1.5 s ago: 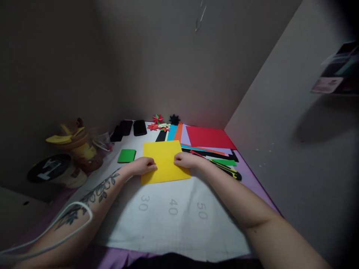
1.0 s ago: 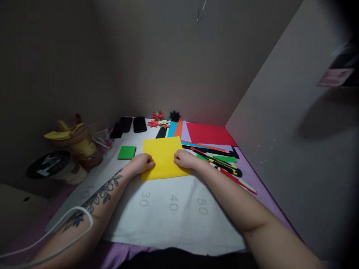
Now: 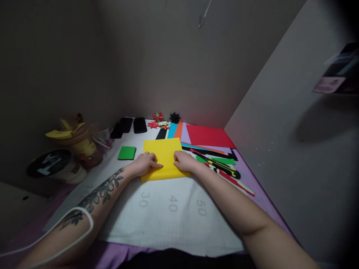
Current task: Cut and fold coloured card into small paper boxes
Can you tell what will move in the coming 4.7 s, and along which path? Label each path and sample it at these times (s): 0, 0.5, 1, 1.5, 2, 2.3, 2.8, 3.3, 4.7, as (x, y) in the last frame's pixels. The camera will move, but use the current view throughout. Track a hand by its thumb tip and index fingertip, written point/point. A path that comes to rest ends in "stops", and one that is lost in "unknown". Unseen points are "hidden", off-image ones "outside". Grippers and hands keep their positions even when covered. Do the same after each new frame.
yellow card sheet: (164, 159) (164, 159) (164, 159) (165, 159) (165, 159) (164, 157) (163, 160) (165, 159) (164, 144)
left hand: (155, 166)/(159, 168) (156, 166)/(160, 168) (159, 167)/(161, 168) (158, 168)/(161, 168) (159, 172)/(162, 169) (167, 182)/(169, 166) (150, 190)/(150, 174) (159, 187)/(161, 170) (161, 176)/(165, 163)
right hand: (175, 163)/(175, 160) (165, 179)/(163, 170) (165, 190)/(161, 181) (141, 197)/(139, 184) (189, 187)/(186, 178) (175, 176)/(172, 164) (183, 173)/(184, 161) (193, 162)/(194, 160) (182, 150)/(181, 146)

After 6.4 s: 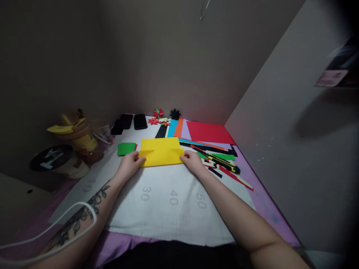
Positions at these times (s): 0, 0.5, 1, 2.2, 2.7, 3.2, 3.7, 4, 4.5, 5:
left hand: (145, 158)/(141, 160) (143, 160)/(138, 152) (148, 162)/(141, 147) (145, 157)/(140, 163) (146, 158)/(139, 163) (145, 158)/(139, 163) (146, 159)/(139, 163) (145, 159)/(139, 163) (150, 161)/(159, 163) (151, 162)/(158, 162)
right hand: (182, 157)/(183, 160) (181, 156)/(183, 152) (180, 161)/(182, 147) (180, 156)/(183, 161) (180, 157)/(184, 162) (180, 158)/(183, 162) (180, 157)/(184, 162) (180, 158)/(184, 160) (180, 158)/(184, 158) (160, 170)/(159, 161)

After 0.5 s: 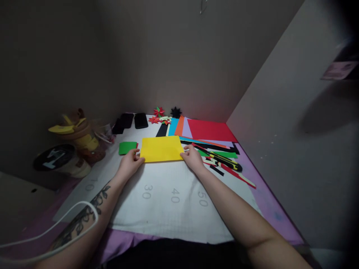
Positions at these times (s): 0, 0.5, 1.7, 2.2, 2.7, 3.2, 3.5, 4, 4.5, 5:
left hand: (144, 158)/(140, 151) (149, 161)/(142, 146) (146, 156)/(141, 162) (147, 157)/(141, 162) (147, 157)/(141, 162) (147, 158)/(141, 162) (146, 158)/(140, 162) (152, 160)/(160, 162) (152, 160)/(159, 161) (139, 165)/(145, 166)
right hand: (182, 154)/(184, 150) (181, 159)/(183, 146) (181, 155)/(184, 159) (181, 156)/(185, 160) (181, 156)/(185, 160) (181, 156)/(185, 160) (181, 156)/(185, 159) (181, 156)/(185, 156) (161, 169)/(160, 159) (182, 167)/(181, 161)

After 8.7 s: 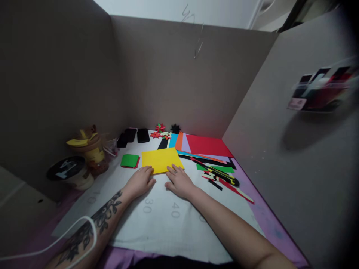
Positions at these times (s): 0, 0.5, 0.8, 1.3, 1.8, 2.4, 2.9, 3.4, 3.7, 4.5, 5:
yellow card sheet: (162, 160) (174, 143) (159, 159) (162, 167) stops
left hand: (154, 180)/(154, 172) (160, 178)/(161, 162) (156, 177)/(162, 169) (148, 180)/(156, 177) (146, 176)/(149, 174) (147, 168)/(145, 168) (147, 176)/(146, 177) (145, 169)/(140, 175) stops
right hand: (165, 184)/(165, 175) (192, 162)/(181, 150) (168, 176)/(164, 164) (179, 176)/(173, 171) (181, 172)/(177, 171) (180, 167)/(180, 168) (182, 174)/(179, 174) (182, 169)/(182, 173) (182, 168)/(182, 172) stops

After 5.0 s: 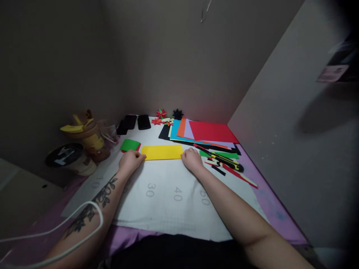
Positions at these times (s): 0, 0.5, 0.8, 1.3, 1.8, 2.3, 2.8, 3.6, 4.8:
left hand: (145, 155)/(141, 160) (142, 156)/(141, 160) (142, 156)/(141, 160) (142, 157)/(141, 160) (142, 157)/(141, 160) (142, 157)/(145, 153) (145, 158)/(154, 157) (148, 160)/(156, 161) (137, 163)/(142, 158)
right hand: (184, 154)/(184, 156) (184, 154)/(184, 156) (184, 154)/(184, 156) (184, 154)/(184, 156) (185, 154)/(184, 156) (184, 154)/(184, 157) (184, 154)/(184, 156) (162, 169)/(158, 160) (183, 157)/(183, 156)

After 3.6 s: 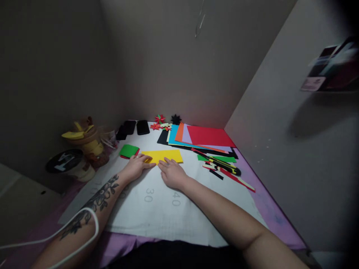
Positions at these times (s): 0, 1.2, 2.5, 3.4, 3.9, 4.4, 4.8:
left hand: (147, 164)/(155, 165) (136, 167)/(141, 162) (153, 163)/(151, 153) (149, 154)/(146, 152) (145, 160)/(146, 158) (151, 166)/(153, 167) (146, 160)/(145, 166)
right hand: (161, 173)/(157, 164) (181, 161)/(181, 160) (182, 150)/(183, 147) (180, 154)/(180, 149) (183, 159)/(181, 157) (175, 164)/(173, 165) (180, 159)/(179, 163)

